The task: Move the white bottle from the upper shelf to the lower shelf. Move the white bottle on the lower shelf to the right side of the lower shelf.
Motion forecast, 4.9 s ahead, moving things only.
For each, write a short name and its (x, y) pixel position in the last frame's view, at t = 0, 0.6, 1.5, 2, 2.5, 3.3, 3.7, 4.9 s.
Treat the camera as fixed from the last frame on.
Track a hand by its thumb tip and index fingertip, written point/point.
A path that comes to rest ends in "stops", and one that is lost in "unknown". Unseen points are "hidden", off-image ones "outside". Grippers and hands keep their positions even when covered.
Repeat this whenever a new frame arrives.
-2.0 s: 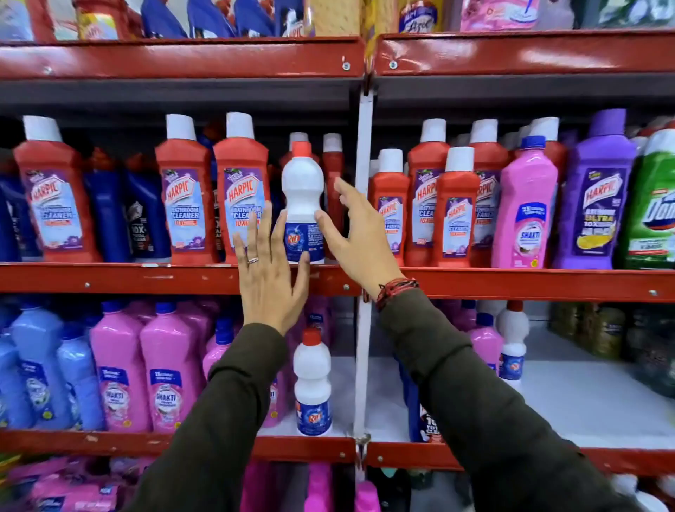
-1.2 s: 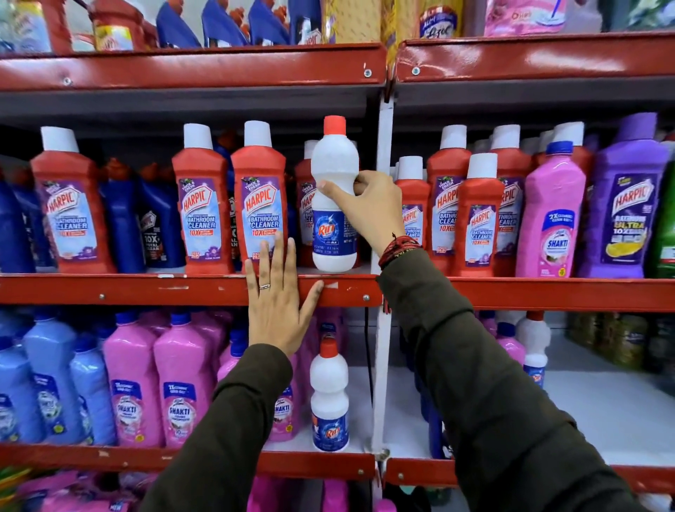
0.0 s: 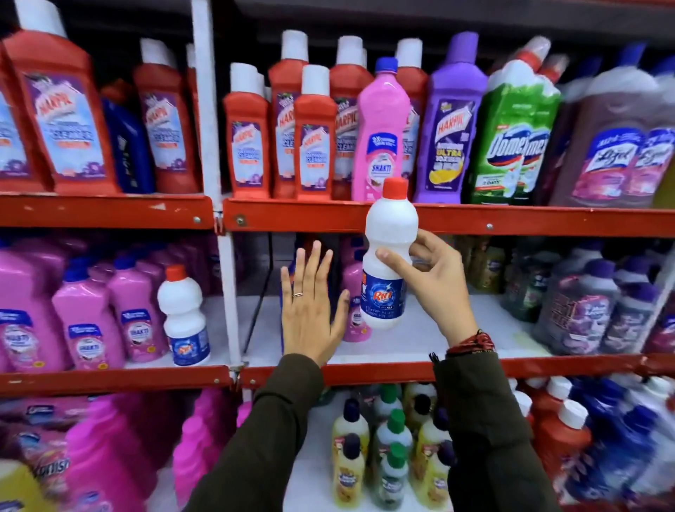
white Rin bottle with red cap: (388, 253) (432, 295) (406, 292) stops
white Rin bottle with red cap: (184, 317) (184, 317) (184, 317) (184, 317) (184, 317) (181, 313) (183, 304) (419, 303)
left hand: (342, 289)/(324, 251) (388, 353)/(377, 353) (386, 353)/(380, 353) (383, 363)/(381, 336) (275, 368)/(265, 332) (178, 377)/(162, 353) (190, 383)/(166, 358) (384, 368)/(364, 344)
right hand: (382, 253)/(394, 231) (427, 302)/(436, 287) (405, 299)/(414, 276) (402, 333)/(424, 303) (315, 339)/(323, 315) (167, 325)/(190, 309) (172, 312)/(197, 298) (409, 307)/(424, 294)

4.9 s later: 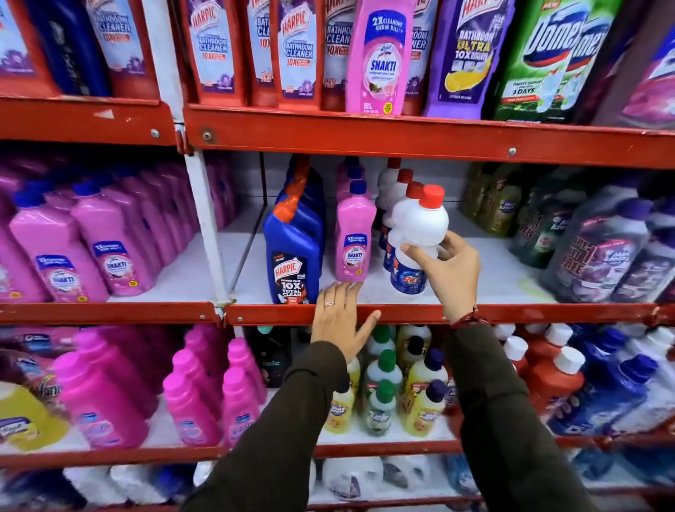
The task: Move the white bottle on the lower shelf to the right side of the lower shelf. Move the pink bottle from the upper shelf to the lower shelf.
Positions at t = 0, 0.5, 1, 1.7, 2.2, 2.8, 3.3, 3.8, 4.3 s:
white Rin bottle with red cap: (419, 241) (421, 250) (412, 253) stops
pink Shakti bottle with blue cap: (380, 44) (380, 44) (380, 44) (380, 44) (389, 19) (403, 27) (369, 197) (360, 246) (362, 254)
left hand: (376, 309)/(357, 284) (380, 312)/(355, 286) (370, 306)/(359, 277) (301, 147)/(273, 91) (295, 135)/(259, 73) (278, 154)/(242, 98) (278, 250)/(246, 204) (295, 297)/(263, 262) (296, 297)/(266, 267)
right hand: (407, 246)/(425, 232) (410, 254)/(424, 242) (411, 254)/(457, 225) (401, 66)/(434, 33) (373, 35)/(396, 25) (392, 36)/(404, 27) (364, 213)/(374, 194) (357, 262)/(365, 245) (359, 269)/(368, 252)

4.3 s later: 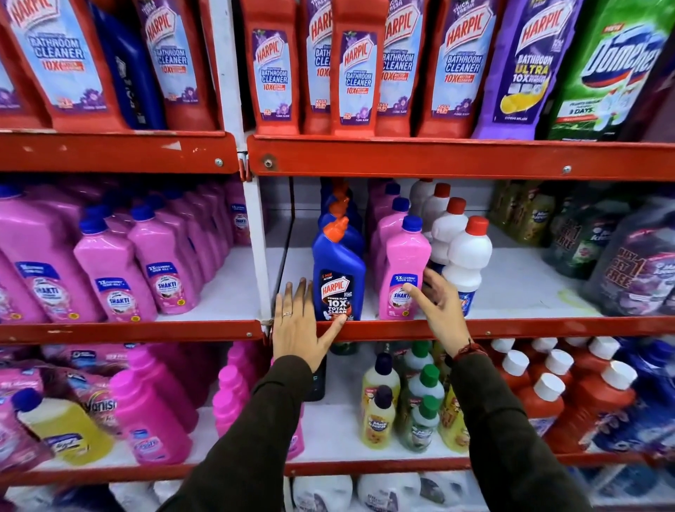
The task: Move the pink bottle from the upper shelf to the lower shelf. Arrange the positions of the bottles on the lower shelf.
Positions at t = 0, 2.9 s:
white Rin bottle with red cap: (465, 266) (481, 270)
left hand: (343, 314)/(309, 283) (462, 293)/(449, 276)
right hand: (405, 286)/(412, 268) (499, 284)/(480, 285)

